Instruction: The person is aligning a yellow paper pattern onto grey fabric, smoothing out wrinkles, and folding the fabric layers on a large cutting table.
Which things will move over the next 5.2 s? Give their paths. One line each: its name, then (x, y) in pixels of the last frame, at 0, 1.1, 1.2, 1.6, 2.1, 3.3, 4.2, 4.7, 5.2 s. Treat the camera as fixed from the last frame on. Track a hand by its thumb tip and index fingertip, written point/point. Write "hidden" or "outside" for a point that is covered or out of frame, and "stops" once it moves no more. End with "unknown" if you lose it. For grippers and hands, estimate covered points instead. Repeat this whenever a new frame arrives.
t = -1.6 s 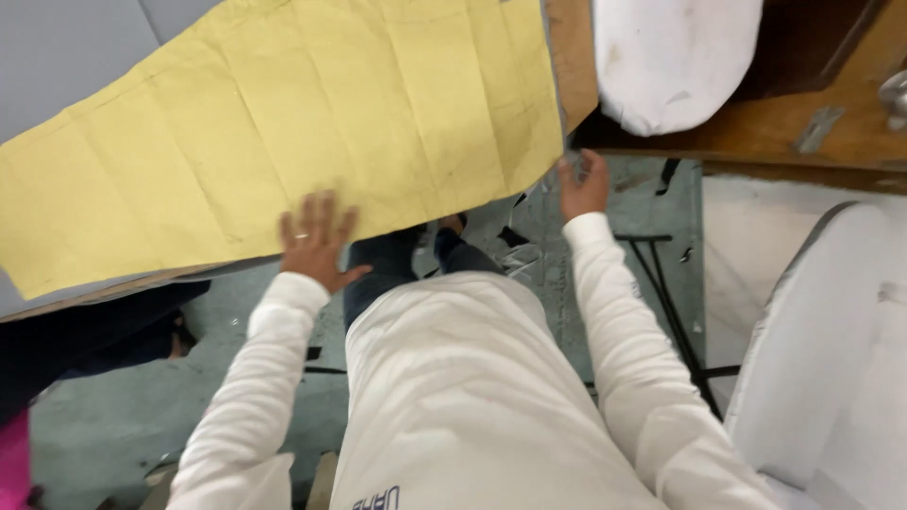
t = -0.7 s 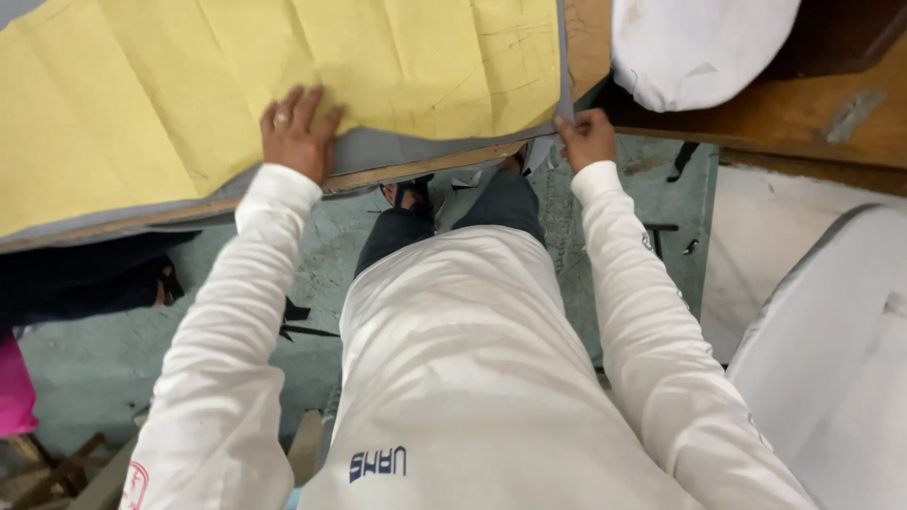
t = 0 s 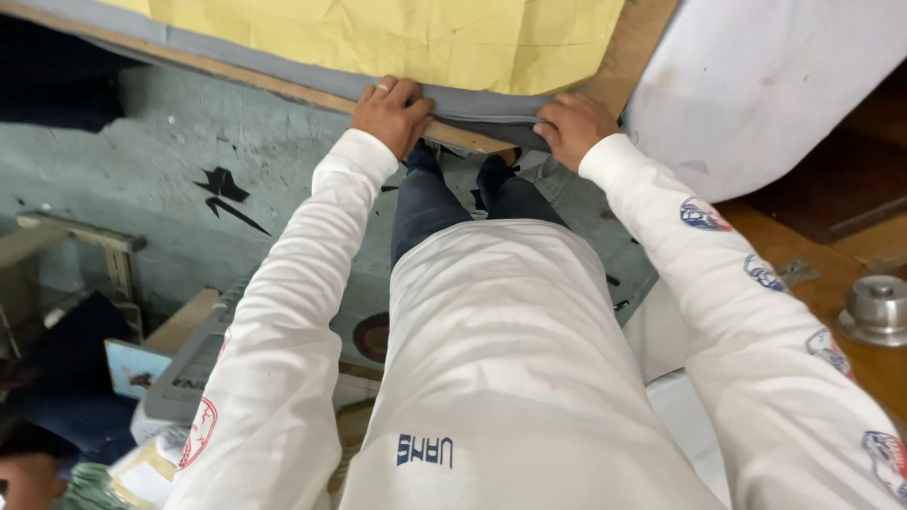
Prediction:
yellow paper pattern: (397, 31) (432, 14) outside outside outside outside outside outside outside
light grey fabric: (319, 78) (417, 101) (422, 92) stops
left hand: (431, 117)/(429, 106) (464, 142)/(443, 115) (468, 141)/(447, 115) (500, 152)/(484, 121) (495, 140)/(484, 125) outside outside outside (358, 98)/(371, 60)
right hand: (537, 124)/(543, 125) (547, 106)/(553, 96) (553, 54)/(558, 40) outside outside (431, 49)/outside (400, 58)/(441, 26) (418, 115)/(450, 61) (481, 125)/(484, 106)

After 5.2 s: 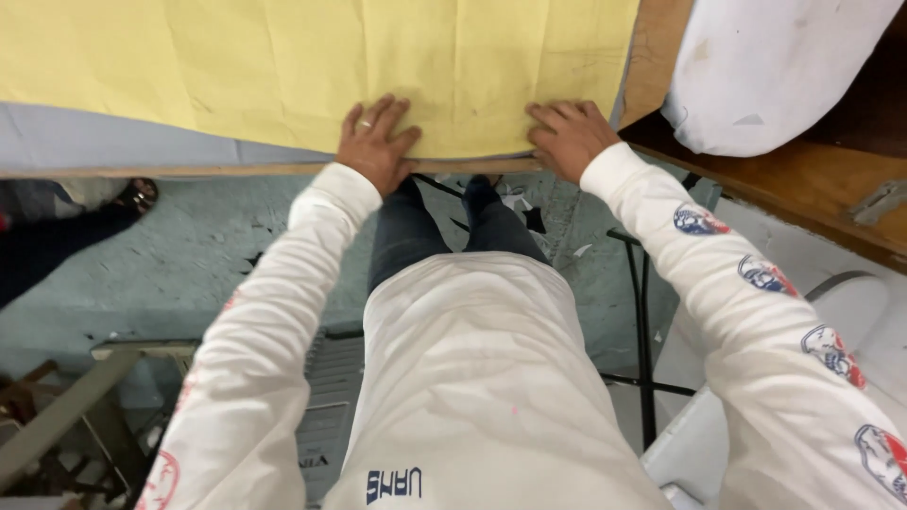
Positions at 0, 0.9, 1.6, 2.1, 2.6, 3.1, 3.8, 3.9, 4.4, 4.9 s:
yellow paper pattern: (326, 64) (342, 101) (344, 95) (342, 106) (340, 105) (339, 105) (343, 52) (344, 50) (378, 16) outside
light grey fabric: (113, 142) (113, 142) (98, 164) (112, 163) (105, 165) outside outside outside outside outside
left hand: (414, 167)/(419, 130) (406, 163)/(408, 154) (441, 148)/(438, 141) (445, 136)/(440, 127) (445, 133)/(441, 118) (463, 187)/(442, 141) (498, 209)/(500, 141) (503, 194)/(516, 138) (496, 133)/(499, 121) (453, 126)/(445, 99)
right hand: (535, 156)/(533, 138) (548, 152)/(547, 151) (550, 131)/(555, 133) (536, 136)/(541, 125) (537, 121)/(541, 117) (519, 182)/(537, 131) (590, 148)/(596, 138) (575, 151)/(583, 145) (568, 146)/(573, 145) (553, 142)/(559, 143)

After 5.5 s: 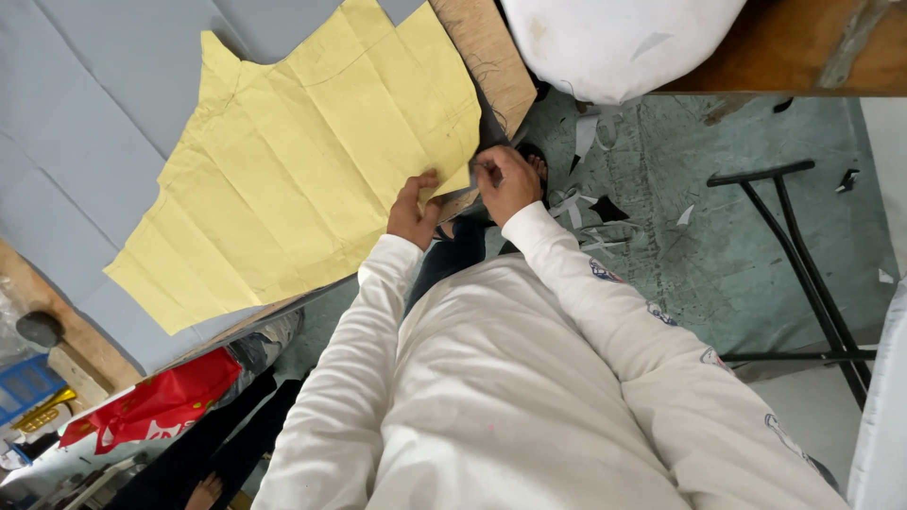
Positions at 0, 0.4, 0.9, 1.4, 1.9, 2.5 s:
yellow paper pattern: (291, 170) (281, 175) (272, 180) (272, 185) (207, 204) (210, 198)
light grey fabric: (106, 99) (104, 120) (98, 132) (104, 128) (135, 113) (300, 111)
dark grey fabric: (490, 127) (490, 127) (490, 127) (490, 127) (445, 105) (477, 60)
left hand: (440, 201)/(436, 182) (435, 190)/(430, 168) (418, 174)/(416, 164) (419, 177)/(414, 165) (311, 191)/(307, 211) (453, 95)/(447, 84)
right hand: (478, 166)/(477, 160) (446, 172)/(447, 165) (455, 167)/(471, 164) (432, 183)/(438, 173) (498, 152)/(513, 147) (499, 159)/(516, 157)

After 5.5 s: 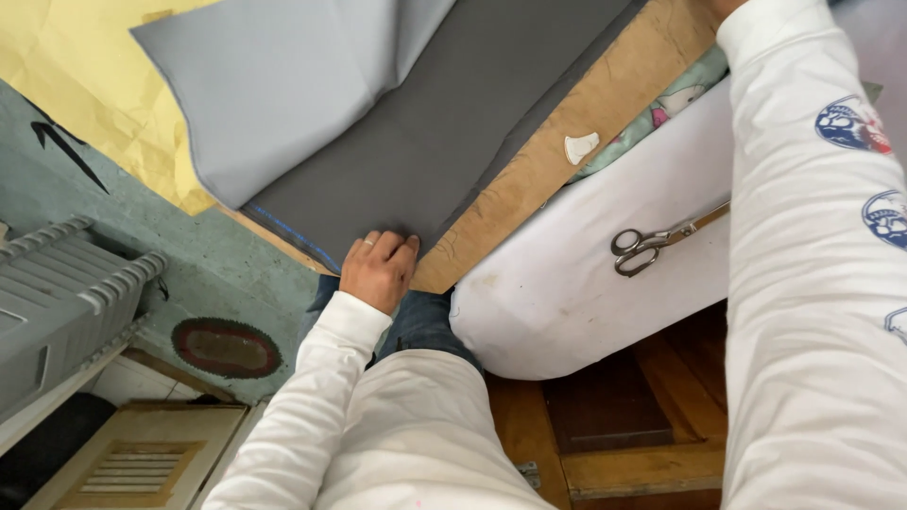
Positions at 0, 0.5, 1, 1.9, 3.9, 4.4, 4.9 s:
dark grey fabric: (461, 120) (443, 137) (434, 155) (409, 175) (484, 91) (484, 98) (461, 109)
left hand: (415, 249)/(413, 249) (427, 253)/(421, 259) (380, 291)/(380, 286) (343, 279)/(343, 275) (360, 231)/(356, 238) (364, 236)/(358, 241) (380, 253)/(370, 220)

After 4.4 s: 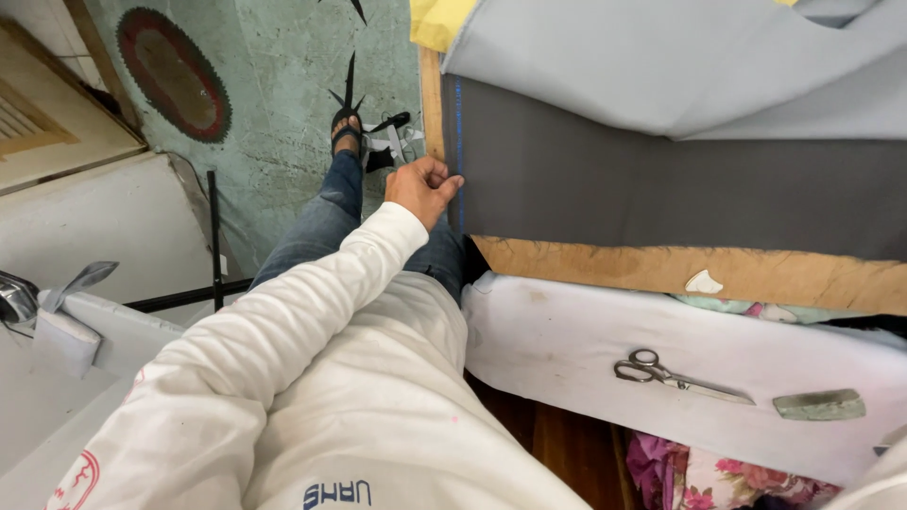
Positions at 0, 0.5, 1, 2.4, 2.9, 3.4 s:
yellow paper pattern: (437, 20) (437, 20) outside outside (598, 7) (667, 44)
light grey fabric: (652, 64) (652, 64) (620, 56) (776, 220) (786, 210) (786, 210)
left hand: (459, 182)/(449, 180) (471, 221)/(499, 197) outside (429, 222)/(443, 219) (462, 68)/(492, 14) unknown

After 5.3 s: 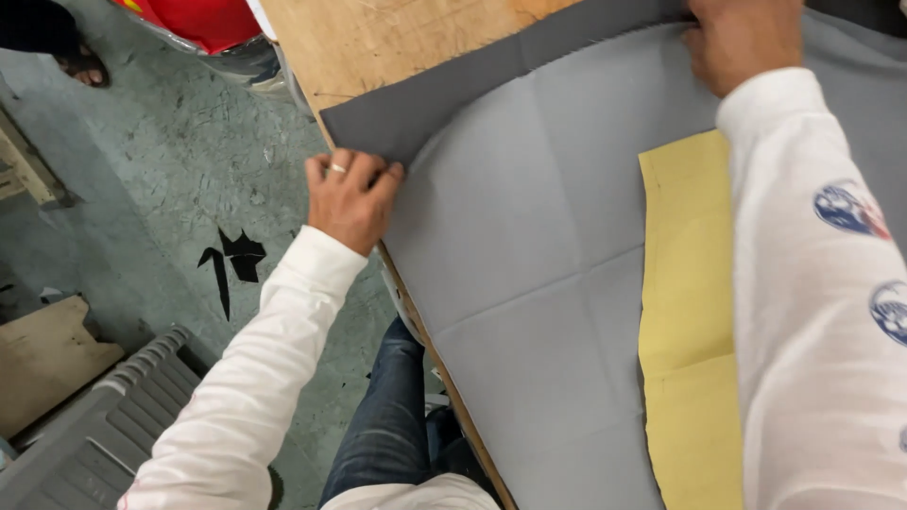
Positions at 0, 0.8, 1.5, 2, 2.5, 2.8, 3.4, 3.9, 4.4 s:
light grey fabric: (539, 255) (543, 264) (540, 269) (550, 246) (523, 287) (523, 287) (547, 427) (554, 451) (574, 443)
left hand: (383, 165)/(391, 173) (382, 188)/(386, 190) (383, 172)/(376, 164) (384, 151)/(371, 162) (379, 133)/(382, 107) (501, 226)/(514, 170) (632, 459)/(671, 449) outside outside

